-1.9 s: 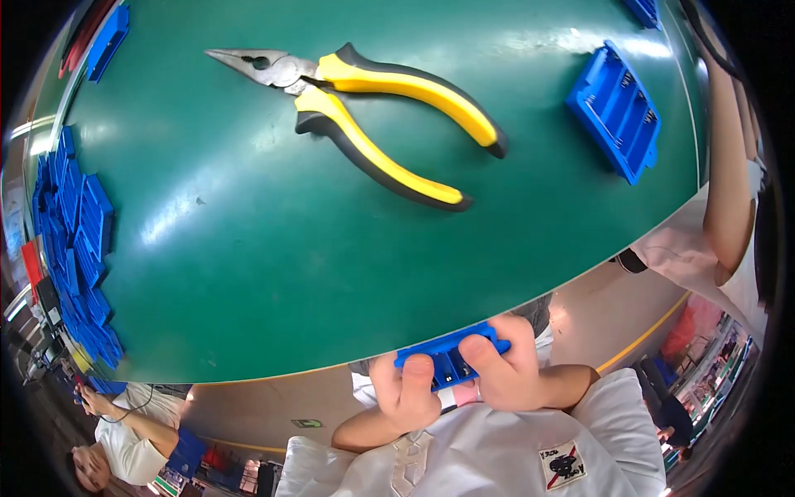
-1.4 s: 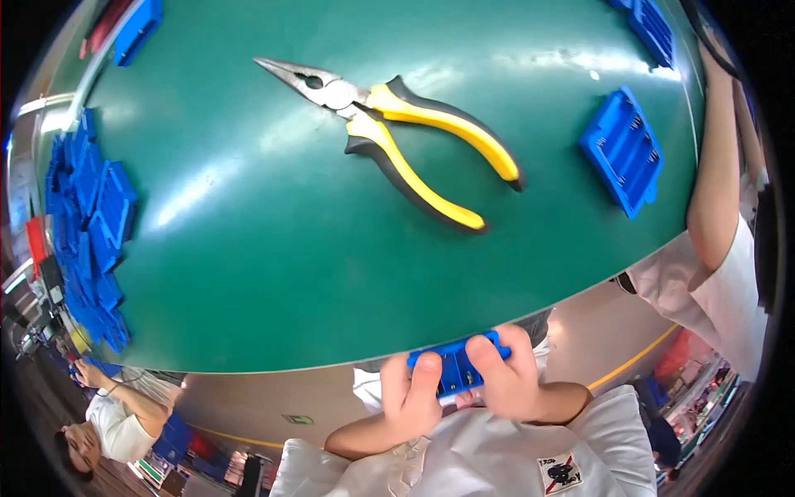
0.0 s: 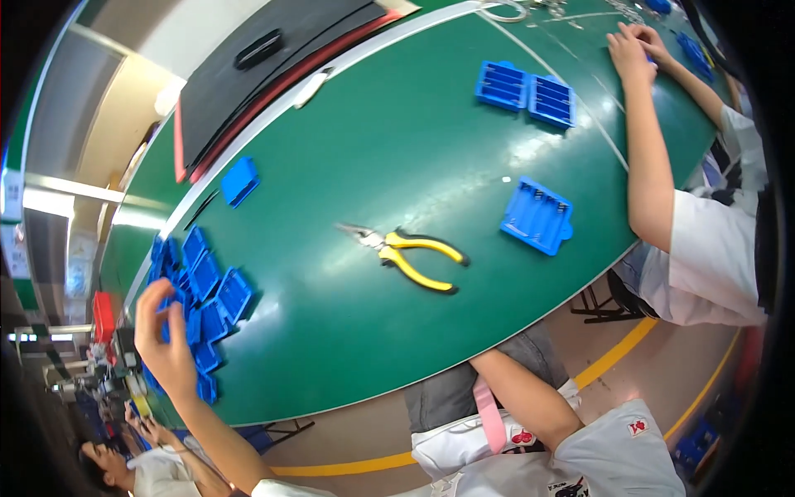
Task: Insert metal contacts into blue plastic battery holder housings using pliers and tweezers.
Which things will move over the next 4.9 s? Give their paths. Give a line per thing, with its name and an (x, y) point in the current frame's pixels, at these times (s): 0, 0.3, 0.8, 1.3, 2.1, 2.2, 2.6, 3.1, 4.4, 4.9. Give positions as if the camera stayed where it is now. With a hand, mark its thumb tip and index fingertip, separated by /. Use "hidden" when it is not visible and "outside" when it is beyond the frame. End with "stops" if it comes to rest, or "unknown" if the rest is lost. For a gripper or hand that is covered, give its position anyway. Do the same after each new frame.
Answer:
yellow and black needle-nose pliers: (395, 248) (395, 248) (380, 339) (521, 376) (457, 341) (444, 337) (442, 299) (447, 297) (453, 286) (451, 299)
blue plastic battery holder: (537, 216) (537, 216) (537, 216) (537, 216) (338, 256) (329, 260) (320, 259) (334, 262) (342, 260) (347, 248)
left hand: (173, 307)/(168, 287) (360, 297)/(398, 246) (423, 362)/(445, 340) (483, 288)/(530, 247) (366, 262)/(323, 240) (354, 266)/(322, 247) (347, 263)/(316, 246) (356, 260)/(343, 234) (365, 257)/(351, 227) (363, 254)/(351, 218)
right hand: (431, 327)/(428, 317) (424, 323)/(422, 312) (453, 379)/(447, 352) (520, 418)/(512, 373) (460, 385)/(448, 352) (444, 377)/(431, 351) (441, 352)/(416, 318) (437, 343)/(420, 311) (447, 328)/(436, 289) (443, 335)/(434, 308)

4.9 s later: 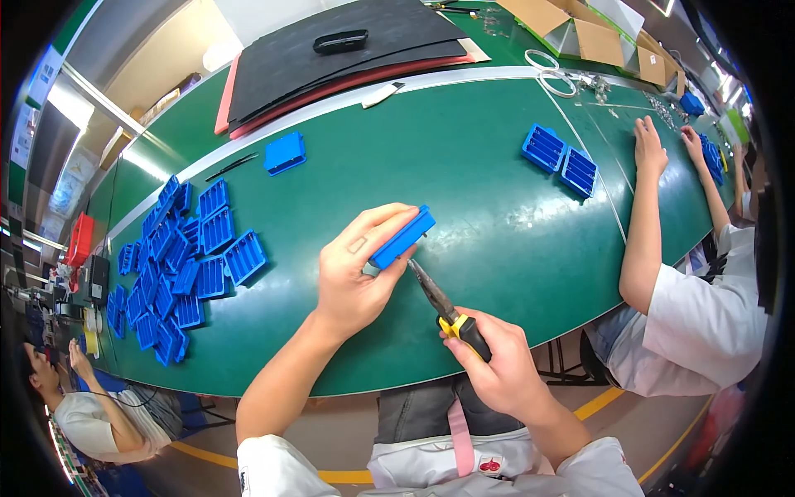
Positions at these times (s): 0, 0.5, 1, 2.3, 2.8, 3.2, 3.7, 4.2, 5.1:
yellow and black needle-nose pliers: (452, 321) (450, 319) (454, 323) (474, 303) (456, 297) (450, 297) (449, 298) (453, 298) (464, 304)
blue plastic battery holder: (402, 239) (407, 242) (411, 245) (388, 230) (369, 235) (374, 236) (378, 240) (377, 241) (384, 242)
left hand: (409, 250)/(416, 213) (415, 250)/(421, 218) (420, 254)/(425, 226) (388, 244)/(398, 211) (390, 241)/(392, 206) (395, 240)/(399, 213) (395, 241)/(402, 216) (393, 241)/(400, 216) (402, 245)/(401, 213)
right hand: (455, 342)/(453, 316) (455, 341)/(454, 315) (461, 348)/(456, 319) (470, 328)/(458, 307) (455, 321)/(445, 298) (451, 322)/(443, 290) (449, 323)/(442, 293) (451, 320)/(445, 291) (468, 331)/(458, 297)

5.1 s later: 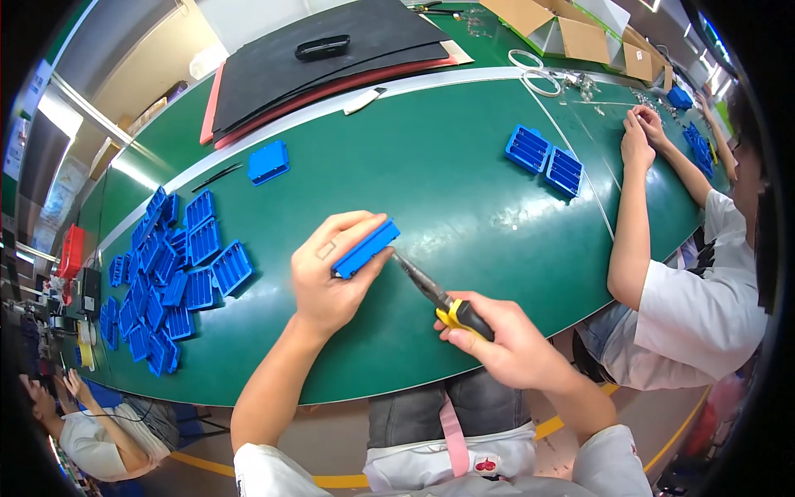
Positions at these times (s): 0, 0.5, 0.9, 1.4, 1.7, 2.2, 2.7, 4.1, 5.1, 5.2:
yellow and black needle-nose pliers: (448, 308) (439, 312) (435, 309) (429, 307) (432, 310) (427, 318) (419, 320) (440, 318) (446, 329) (436, 330)
right hand: (453, 334)/(442, 301) (441, 336)/(433, 302) (436, 335)/(432, 305) (431, 329)/(428, 301) (438, 335)/(434, 307) (432, 340)/(432, 313) (424, 341)/(422, 312) (439, 340)/(436, 311) (446, 350)/(440, 320) (439, 353)/(434, 322)

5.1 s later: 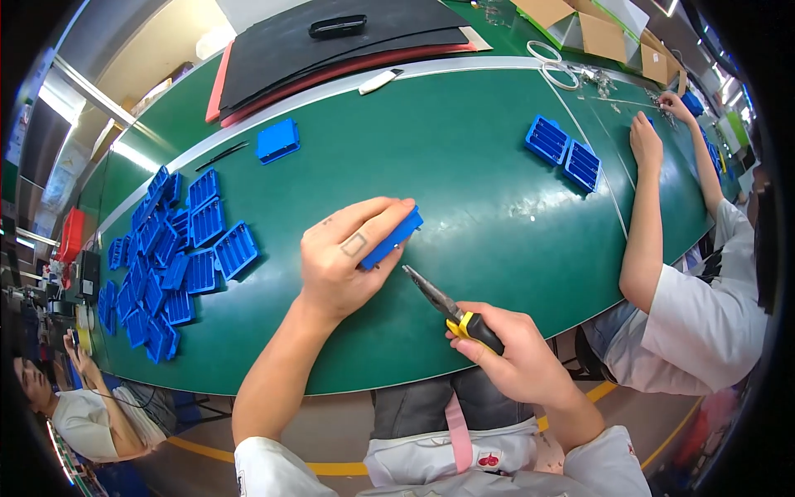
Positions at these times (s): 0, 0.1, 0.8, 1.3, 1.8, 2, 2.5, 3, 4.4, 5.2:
yellow and black needle-nose pliers: (461, 321) (451, 321) (457, 326) (510, 248) stops
blue plastic battery holder: (391, 237) (393, 243) (398, 223) (403, 239) (469, 455) (463, 429) (458, 394) (456, 392) (446, 386) (456, 391)
left hand: (398, 232)/(408, 207) (402, 236)/(412, 209) (406, 244)/(428, 228) (402, 250)/(414, 228) (437, 491)/(444, 477) (396, 473)/(381, 440) (438, 412)/(432, 393) (432, 408)/(422, 366) (433, 390)/(426, 365) (429, 399)/(441, 372)
right hand: (460, 342)/(455, 312) (453, 346)/(448, 313) (458, 347)/(456, 329) (496, 275)/(518, 242) (468, 423)/(455, 415) (465, 415)/(474, 403) (474, 401)/(463, 374) (469, 389)/(461, 379) (453, 387)/(444, 371) (464, 390)/(453, 379)

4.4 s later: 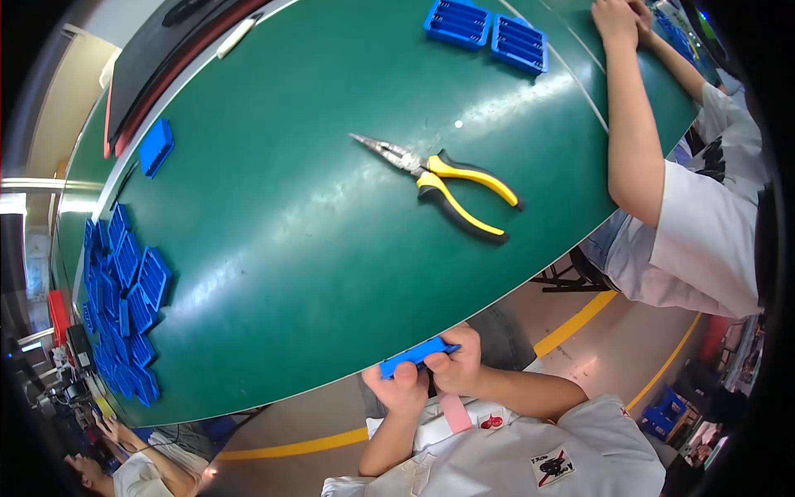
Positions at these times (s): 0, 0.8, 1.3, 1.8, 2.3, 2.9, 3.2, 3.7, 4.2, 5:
blue plastic battery holder: (416, 358) (428, 364) (431, 367) (436, 379) (432, 382) (416, 382) (409, 369) (417, 371) (417, 367) (419, 373)
left hand: (398, 370)/(392, 333) (395, 382)/(411, 338) (396, 382)/(410, 344) (398, 396)/(411, 360) (398, 390)/(412, 362) (427, 382)/(407, 373) (427, 366)/(398, 347) (397, 398)/(370, 343) (390, 384)/(379, 341) (387, 391)/(411, 358)
right hand: (420, 361)/(412, 338) (432, 365)/(422, 348) (430, 369)/(424, 351) (433, 383)/(428, 363) (431, 378)/(425, 366) (440, 415)/(428, 342) (410, 391)/(405, 350) (419, 402)/(409, 348) (419, 388)/(409, 346) (421, 373)/(411, 357)

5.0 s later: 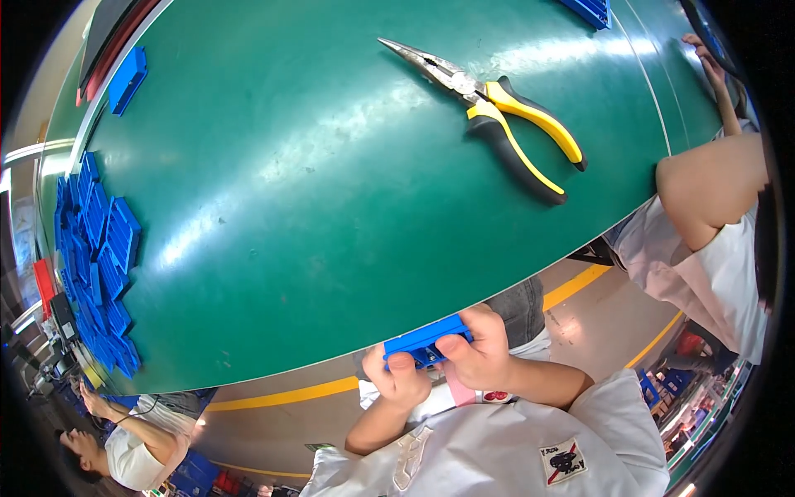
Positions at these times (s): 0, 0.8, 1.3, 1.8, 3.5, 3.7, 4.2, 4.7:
yellow and black needle-nose pliers: (492, 106) (492, 106) (492, 106) (492, 106) (275, 173) (281, 195) (279, 194) (294, 83)
blue plastic battery holder: (426, 342) (430, 351) (436, 355) (422, 349) (136, 197) (135, 198) (138, 199) (165, 189)
left hand: (391, 364)/(415, 320) (385, 353)/(399, 337) (433, 413)/(381, 313) (420, 342)/(387, 314) (161, 180)/(127, 170) (156, 181)/(123, 171) (156, 182)/(127, 166) (183, 182)/(163, 159)
right hand: (430, 343)/(418, 322) (433, 342)/(419, 326) (459, 337)/(421, 325) (423, 376)/(406, 339) (288, 226)/(283, 226) (304, 247)/(288, 250) (296, 244)/(281, 246) (282, 152)/(272, 166)

